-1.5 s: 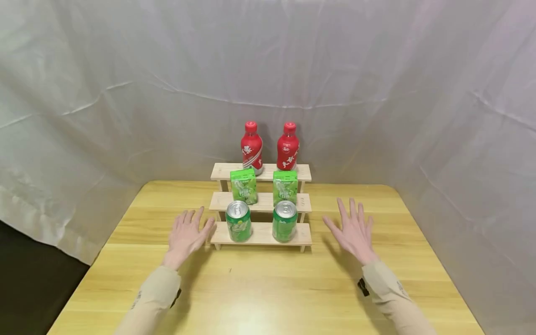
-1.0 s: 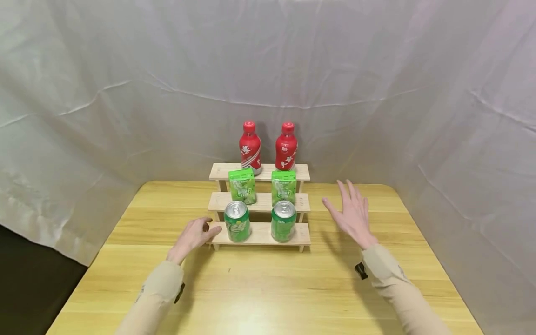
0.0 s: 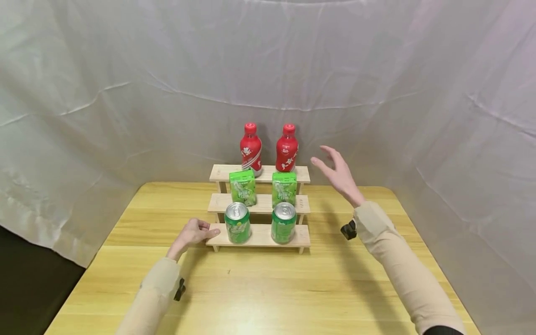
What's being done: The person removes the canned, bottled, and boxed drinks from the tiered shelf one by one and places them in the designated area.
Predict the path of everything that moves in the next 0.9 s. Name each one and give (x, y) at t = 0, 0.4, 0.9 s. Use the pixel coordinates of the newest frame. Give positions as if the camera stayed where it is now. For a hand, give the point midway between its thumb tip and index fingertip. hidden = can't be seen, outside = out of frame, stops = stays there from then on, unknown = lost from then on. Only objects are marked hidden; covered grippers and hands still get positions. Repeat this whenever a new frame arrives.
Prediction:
right hand: (318, 153) (305, 141) (286, 133)

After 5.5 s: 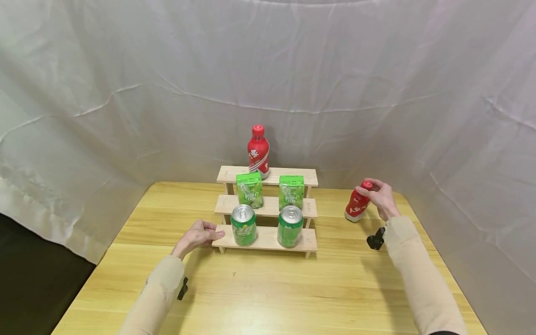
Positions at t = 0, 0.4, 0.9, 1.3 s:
right hand: (362, 182) (361, 168) (343, 147) (316, 133)

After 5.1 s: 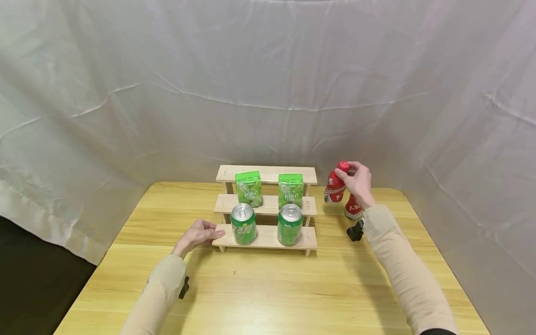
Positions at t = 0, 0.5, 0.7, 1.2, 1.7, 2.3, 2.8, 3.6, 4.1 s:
red drink bottle: (336, 184) (332, 197) stops
right hand: (342, 167) (338, 180) (338, 182) (337, 182) (338, 182) (336, 176) (321, 168) (295, 176) (294, 178)

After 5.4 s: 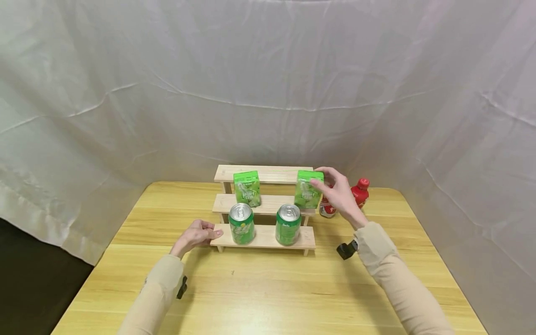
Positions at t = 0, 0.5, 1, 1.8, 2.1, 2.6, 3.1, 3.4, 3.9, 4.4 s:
green drink carton: (308, 189) (340, 189) (362, 199) (361, 216) (360, 220) (363, 220) stops
right hand: (314, 176) (348, 177) (371, 188) (368, 205) (366, 207) (371, 210) (371, 212) (371, 211) (373, 208) (372, 198)

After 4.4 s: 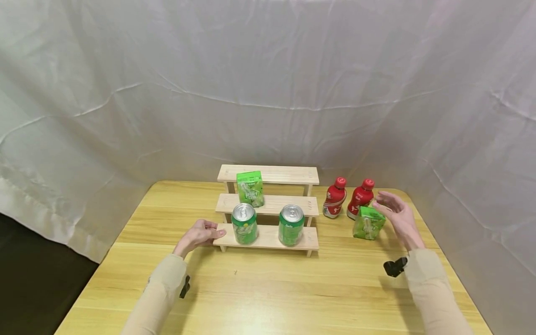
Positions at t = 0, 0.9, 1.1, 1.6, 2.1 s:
right hand: (376, 199) (344, 182) (332, 182) (305, 178) (280, 175)

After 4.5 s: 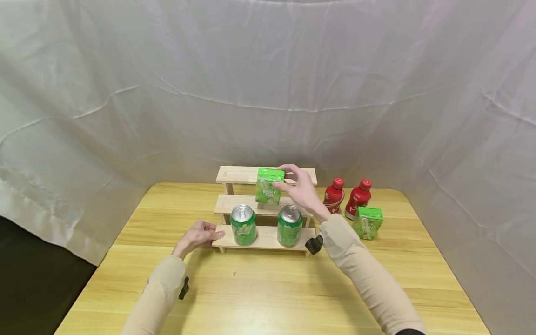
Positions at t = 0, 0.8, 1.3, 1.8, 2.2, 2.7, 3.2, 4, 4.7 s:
green drink carton: (270, 186) (314, 187) (335, 196) (336, 207) (334, 213) stops
right hand: (277, 177) (325, 181) (346, 188) (345, 197) (341, 202) (339, 205) (345, 205) (347, 204) (324, 200)

